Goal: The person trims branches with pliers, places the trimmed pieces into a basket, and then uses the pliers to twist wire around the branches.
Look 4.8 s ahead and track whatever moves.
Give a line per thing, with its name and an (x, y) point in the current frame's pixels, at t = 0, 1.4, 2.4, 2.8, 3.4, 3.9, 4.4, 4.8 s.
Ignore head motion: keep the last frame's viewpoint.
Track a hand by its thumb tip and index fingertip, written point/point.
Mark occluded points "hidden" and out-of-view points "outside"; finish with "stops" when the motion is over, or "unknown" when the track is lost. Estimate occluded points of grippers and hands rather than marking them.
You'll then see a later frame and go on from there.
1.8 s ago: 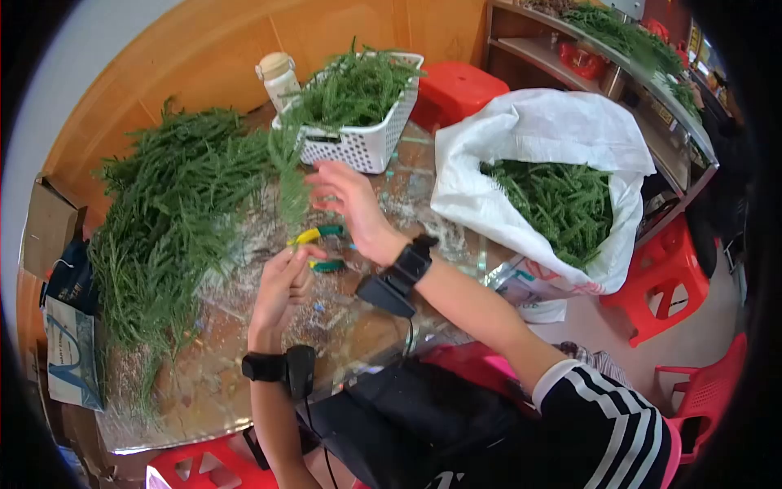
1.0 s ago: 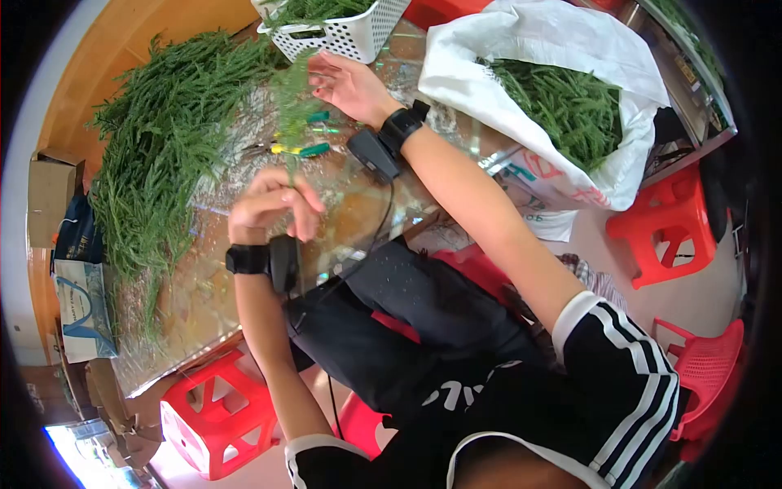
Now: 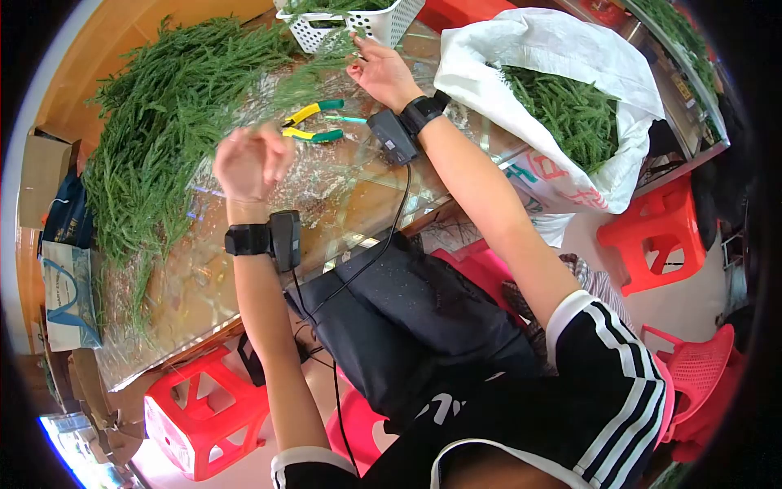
green conifer sprig: (301, 83) (287, 58) (271, 73) (276, 73) (274, 76) (275, 77) (297, 96) (301, 133)
left hand: (243, 136)/(288, 149) (217, 116)/(229, 101) (198, 129)/(215, 116) (210, 128)/(223, 127) (213, 130)/(224, 130) (207, 126)/(224, 117) (202, 122)/(224, 112) (239, 105)/(256, 126)
right hand: (366, 40)/(354, 36) (356, 30)/(353, 32) (332, 45)/(330, 47) (336, 41)/(338, 41) (337, 42)/(342, 43) (343, 43)/(347, 46) (333, 50)/(332, 50) (299, 98)/(303, 96)

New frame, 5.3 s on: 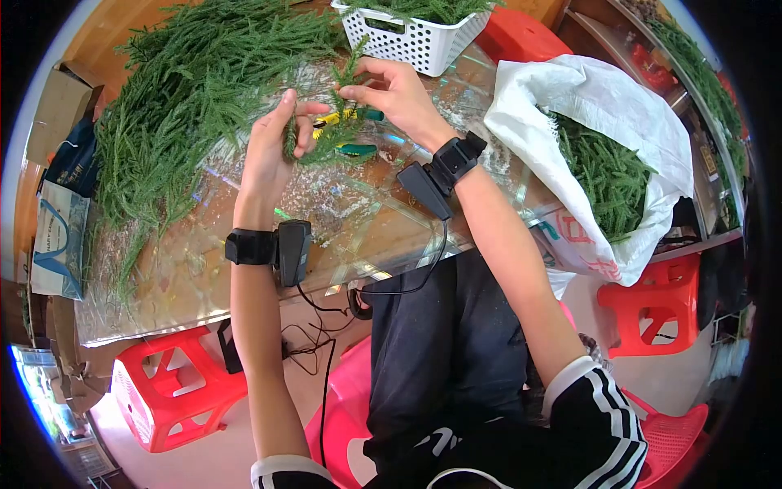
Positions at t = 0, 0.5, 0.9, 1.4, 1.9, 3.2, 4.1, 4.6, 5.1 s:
green conifer sprig: (330, 138) (338, 141) (336, 133) (340, 139) (339, 142) (343, 141) (342, 141) (340, 127) (337, 114)
left hand: (287, 91)/(325, 109) (288, 91)/(327, 104) (307, 73)/(330, 93) (304, 82)/(331, 103) (302, 84)/(331, 101) (314, 88)/(343, 112) (328, 97)/(325, 128) (326, 97)/(336, 113) (277, 81)/(295, 79)
right hand: (345, 93)/(349, 90) (345, 93)/(350, 90) (345, 88)/(349, 79) (341, 91)/(346, 80) (345, 89)/(352, 80) (343, 97)/(347, 88) (338, 95)/(345, 85) (347, 86)/(353, 76) (366, 79)/(368, 72)

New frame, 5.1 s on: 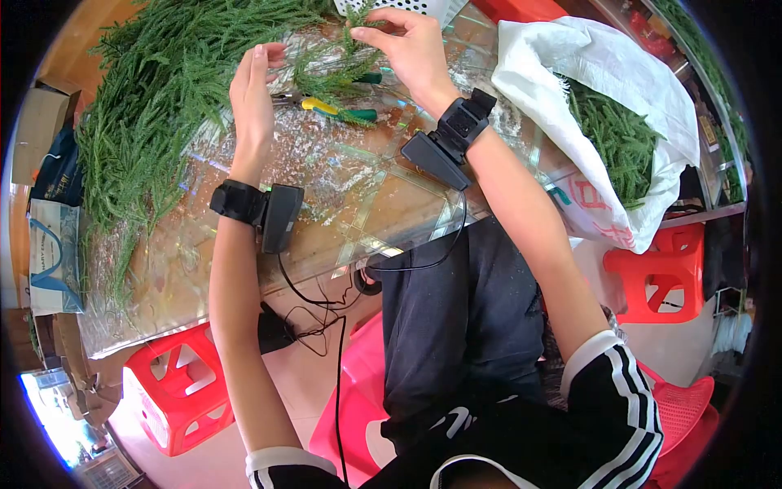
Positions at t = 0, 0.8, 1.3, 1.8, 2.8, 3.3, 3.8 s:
green conifer sprig: (330, 78) (335, 79) (326, 86) (333, 98) (310, 87) (320, 91) (321, 98)
left hand: (259, 50)/(279, 46) (310, 64)/(304, 50) (309, 73)/(309, 63) (317, 76)/(317, 70) (286, 66)/(285, 64) (304, 71)/(302, 65) (309, 71)/(309, 62)
right hand: (360, 38)/(362, 31) (344, 45)/(346, 36) (347, 52)/(341, 50) (345, 50)/(337, 54) (346, 32)/(336, 16) (323, 71)/(324, 37) (327, 72)/(325, 51)

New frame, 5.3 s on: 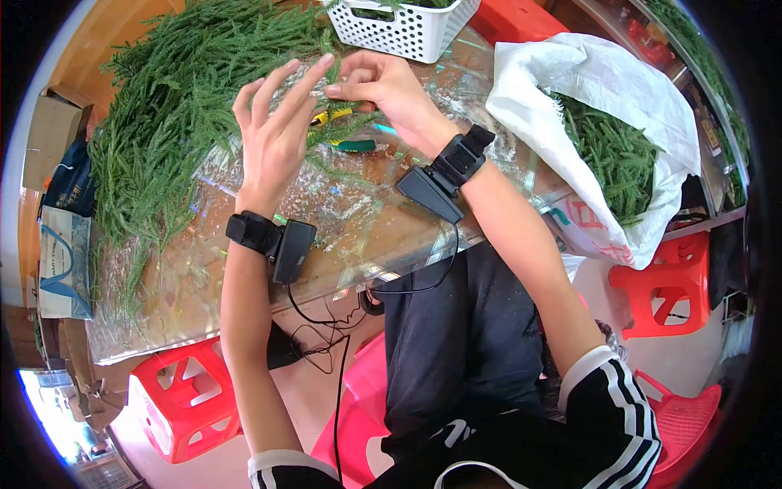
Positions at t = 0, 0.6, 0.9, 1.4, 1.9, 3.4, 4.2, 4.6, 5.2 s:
green conifer sprig: (332, 128) (341, 130) (334, 130) (326, 131) (323, 130) (325, 125) (325, 123) (327, 128) (313, 123)
left hand: (312, 107)/(310, 104) (322, 115)/(320, 109) (315, 111)/(317, 102) (305, 109)/(308, 101) (305, 102)/(306, 97) (307, 117)/(309, 103) (302, 120)/(315, 98) (307, 124)/(324, 102) (311, 103)/(299, 116)
right hand: (329, 89)/(341, 82) (331, 99)/(349, 87) (324, 101)/(336, 89) (319, 109)/(318, 77) (321, 98)/(318, 76) (324, 102)/(324, 109) (334, 112)/(334, 92) (338, 119)/(339, 103) (328, 118)/(319, 101)

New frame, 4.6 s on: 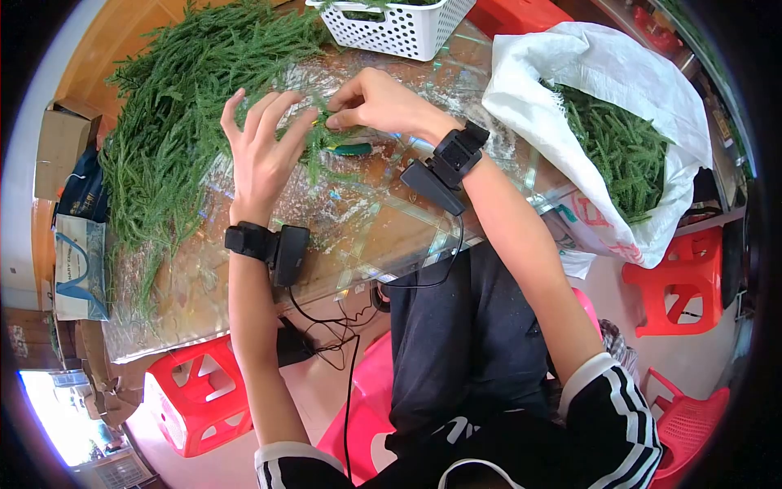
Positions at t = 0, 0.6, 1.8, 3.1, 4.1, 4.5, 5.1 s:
green conifer sprig: (320, 134) (306, 131) (308, 117) (320, 142) (317, 134) (324, 143) (297, 128)
left hand: (300, 132)/(313, 110) (302, 112)/(292, 125) (299, 101)/(306, 116) (310, 114)/(300, 112) (300, 126)/(314, 102) (305, 134)/(311, 114) (289, 103)/(283, 123)
right hand: (331, 125)/(332, 108) (319, 125)/(310, 109) (324, 92)/(327, 86) (323, 110)/(315, 101) (328, 119)/(324, 110) (326, 128)/(313, 119) (311, 123)/(314, 115)

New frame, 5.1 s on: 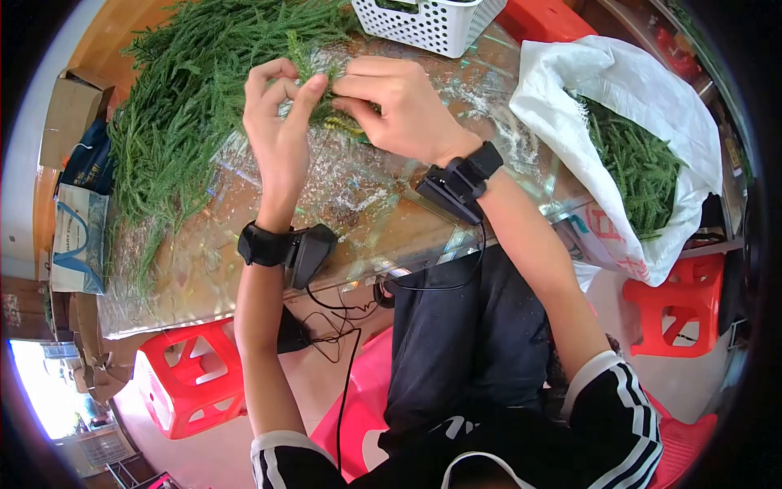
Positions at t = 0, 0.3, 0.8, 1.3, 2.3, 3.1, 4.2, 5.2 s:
green conifer sprig: (325, 108) (328, 120) (349, 102) (355, 113) (352, 119) (349, 118) (340, 105) (340, 119)
left hand: (320, 81)/(310, 102) (324, 88)/(334, 105) (345, 97)/(332, 90) (335, 96)/(326, 93) (330, 99)/(331, 86) (328, 98)/(327, 86) (319, 94)/(316, 87) (328, 96)/(326, 89)
right hand: (341, 104)/(345, 96) (344, 107)/(338, 102) (356, 81)/(334, 56) (356, 97)/(351, 81) (348, 94)/(345, 78) (349, 94)/(343, 77) (344, 88)/(343, 59) (345, 92)/(339, 83)

